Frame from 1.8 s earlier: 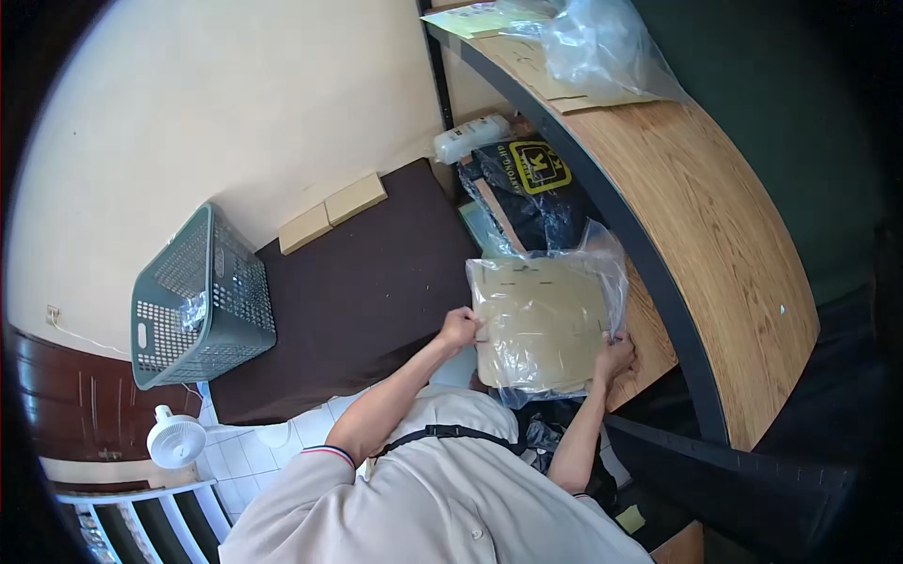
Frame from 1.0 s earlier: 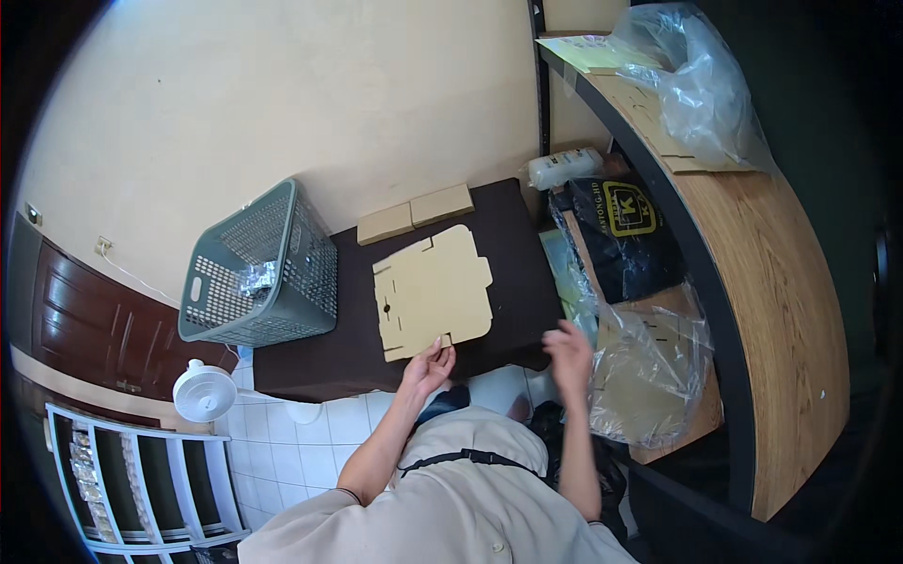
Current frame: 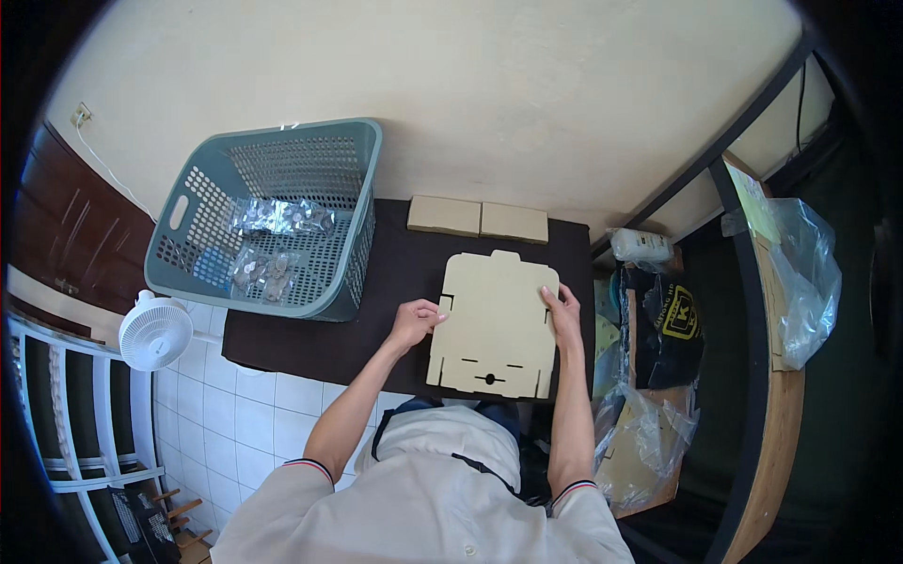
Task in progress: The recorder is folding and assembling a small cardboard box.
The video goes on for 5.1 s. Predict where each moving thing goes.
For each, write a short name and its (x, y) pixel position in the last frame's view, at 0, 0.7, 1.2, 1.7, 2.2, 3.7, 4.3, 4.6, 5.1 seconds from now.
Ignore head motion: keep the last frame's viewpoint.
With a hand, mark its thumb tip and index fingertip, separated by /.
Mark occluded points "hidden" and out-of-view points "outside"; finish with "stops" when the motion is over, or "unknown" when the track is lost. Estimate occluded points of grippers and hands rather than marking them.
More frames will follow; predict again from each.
die-cut cardboard box blank: (495, 324) (464, 329) (464, 331) (466, 334) (461, 331) (502, 320) (501, 320) (507, 331) (481, 343)
left hand: (445, 317)/(441, 314) (452, 370)/(438, 318) (447, 375)/(437, 320) unknown
right hand: (542, 288)/(547, 281) (508, 363)/(515, 358) (506, 361)/(508, 361) (506, 327)/(508, 327) (510, 365)/(523, 358) (472, 344)/(474, 344) (510, 350)/(516, 351) (516, 381)/(528, 384) (501, 362)/(506, 357)

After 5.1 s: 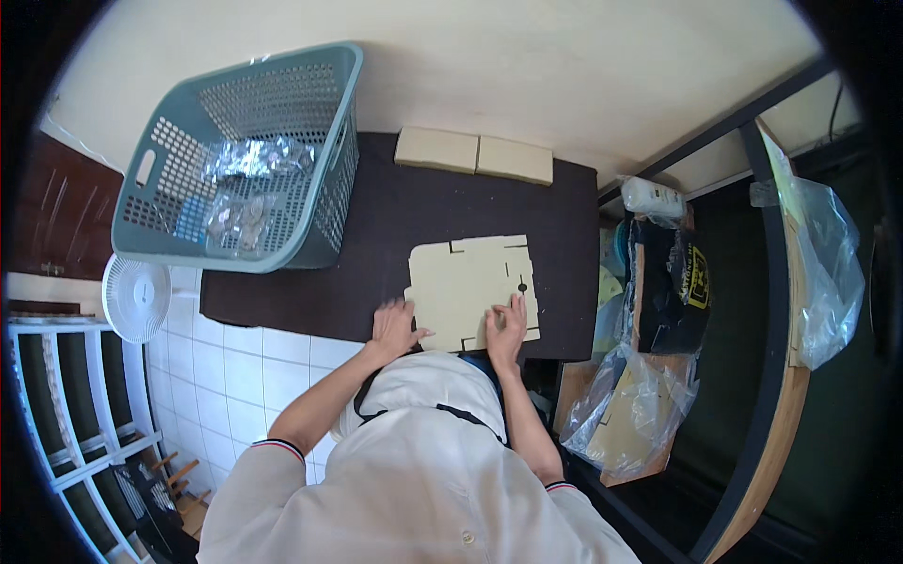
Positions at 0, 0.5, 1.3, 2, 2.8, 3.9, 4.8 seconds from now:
left hand: (432, 332)/(410, 317) (436, 339)/(434, 294) stops
right hand: (493, 313)/(498, 307) (478, 339)/(481, 338) (476, 318)/(480, 317) (470, 260)/(473, 260) (463, 345)/(471, 338) (462, 345)/(467, 341) (462, 338)/(466, 335)

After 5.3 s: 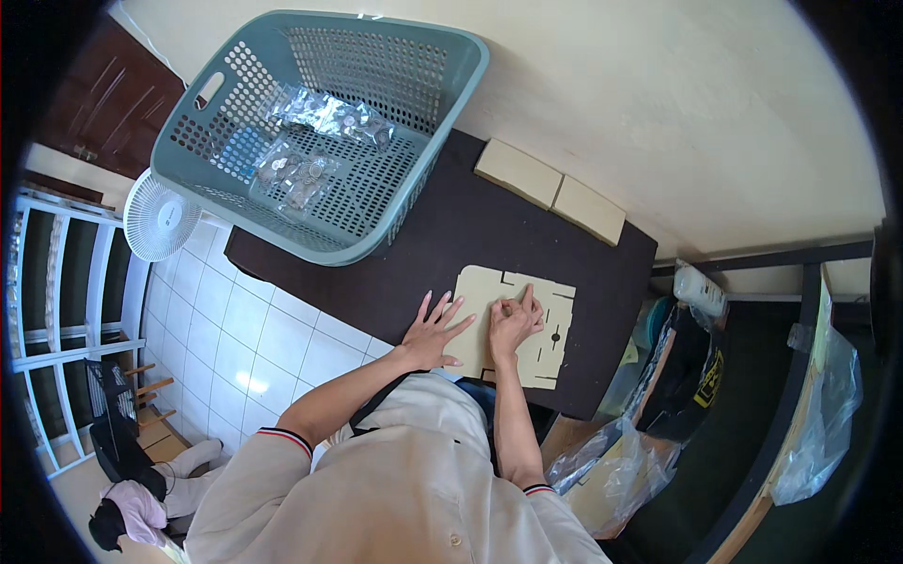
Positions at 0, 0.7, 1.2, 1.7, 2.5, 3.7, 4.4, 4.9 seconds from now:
die-cut cardboard box blank: (509, 326) (509, 325) (533, 306) (518, 291) (504, 300) (517, 300) stops
left hand: (458, 364)/(475, 316) (465, 344)/(452, 311) (475, 261)/(459, 238) (466, 287)/(464, 265) (461, 300)/(451, 294) (463, 339)/(458, 306) unknown
right hand: (496, 307)/(501, 304) (568, 349)/(578, 351) (547, 359)/(545, 359) (496, 341)/(501, 342) (532, 339)/(540, 344) (517, 361)/(522, 357) (517, 361)/(520, 357) (502, 343)/(505, 340)

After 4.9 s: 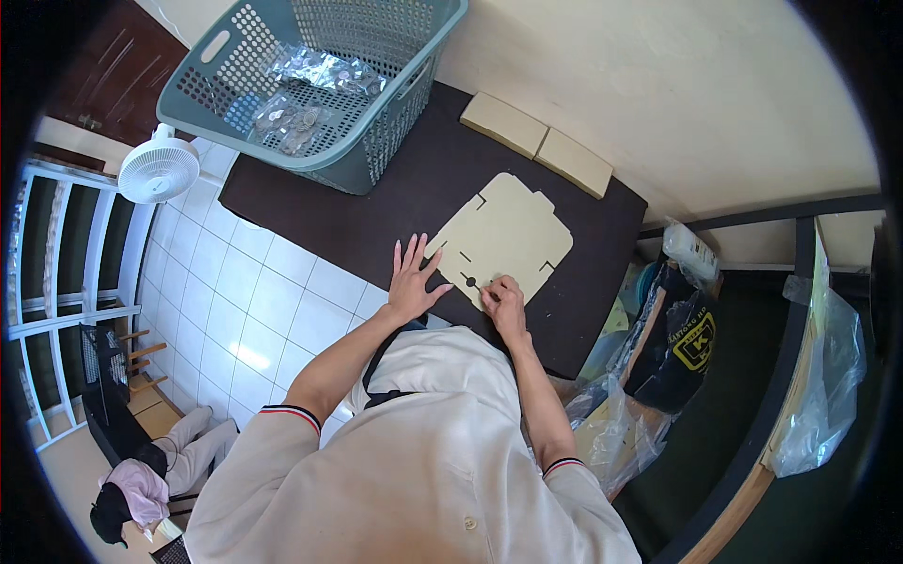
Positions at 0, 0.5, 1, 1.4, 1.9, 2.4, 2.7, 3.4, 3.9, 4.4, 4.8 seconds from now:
die-cut cardboard box blank: (498, 248) (497, 246) (496, 245) (498, 247) (501, 246) (525, 272) stops
left hand: (448, 287)/(441, 249) (448, 284)/(441, 250) (446, 279)/(439, 255) (445, 280)/(441, 256) (445, 273)/(444, 248) (466, 270)/(468, 235) (476, 302)/(474, 248) (475, 311)/(476, 250) unknown
right hand: (484, 291)/(487, 287) (466, 271)/(468, 269) (459, 266)/(462, 263) (447, 252)/(449, 249) (528, 289)/(551, 283) (492, 318)/(490, 331) (502, 308)/(507, 310) (497, 315)/(502, 317) (499, 301)/(502, 302) (511, 290)/(516, 293) (500, 278)/(505, 281)

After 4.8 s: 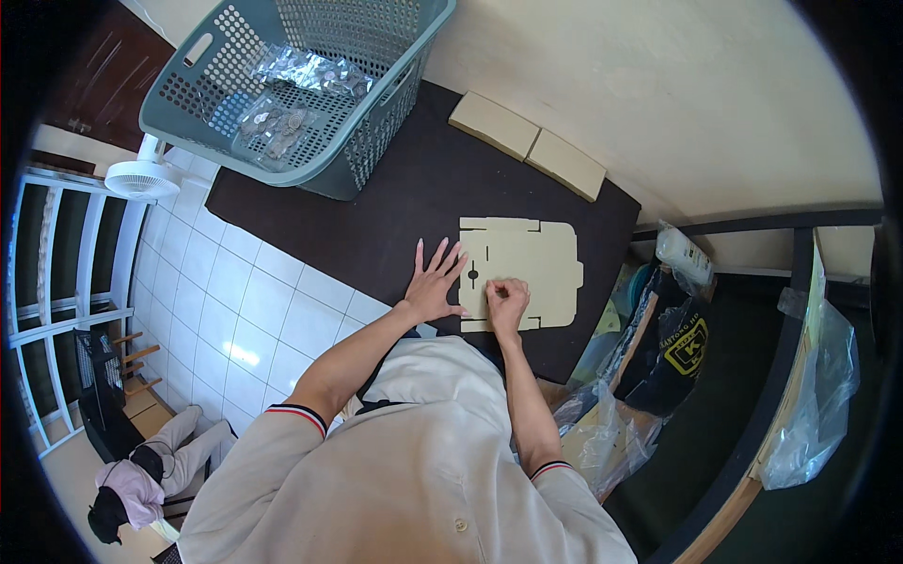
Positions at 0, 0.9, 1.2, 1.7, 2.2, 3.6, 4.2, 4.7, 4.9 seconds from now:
right hand: (490, 283)/(495, 285) (490, 267)/(494, 269) (491, 255)/(494, 257) (489, 249)/(494, 250) (490, 239)/(492, 239) (490, 307)/(493, 310) (490, 314)/(495, 320) (525, 326)/(539, 330) (530, 319)/(543, 327)

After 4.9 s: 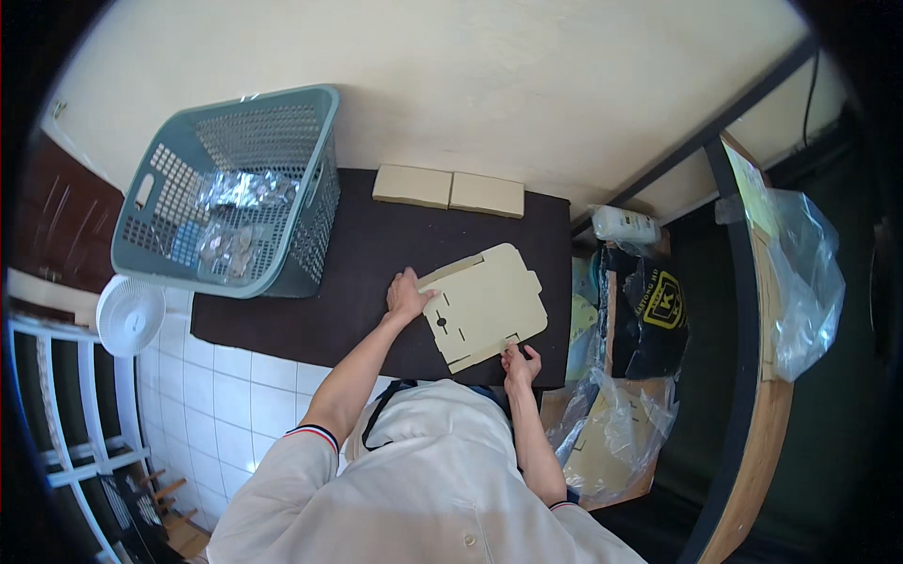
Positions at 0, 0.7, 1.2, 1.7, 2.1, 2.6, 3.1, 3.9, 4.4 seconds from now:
die-cut cardboard box blank: (483, 306) (463, 306) (463, 306) (462, 292) stops
left hand: (433, 294)/(414, 280) (417, 363)/(417, 340) (431, 358)/(439, 336) (431, 326)/(422, 318) (432, 325)/(411, 316) (430, 326)/(434, 317) (448, 335)/(439, 323) (444, 334)/(433, 325) (430, 349)/(433, 342)
right hand: (509, 343)/(525, 344) (470, 373)/(480, 341) (479, 368)/(478, 344) (487, 331)/(495, 327) (488, 332)/(504, 316) (490, 343)/(499, 317) (488, 337)/(493, 315) (486, 367)/(502, 329) (486, 354)/(485, 348)

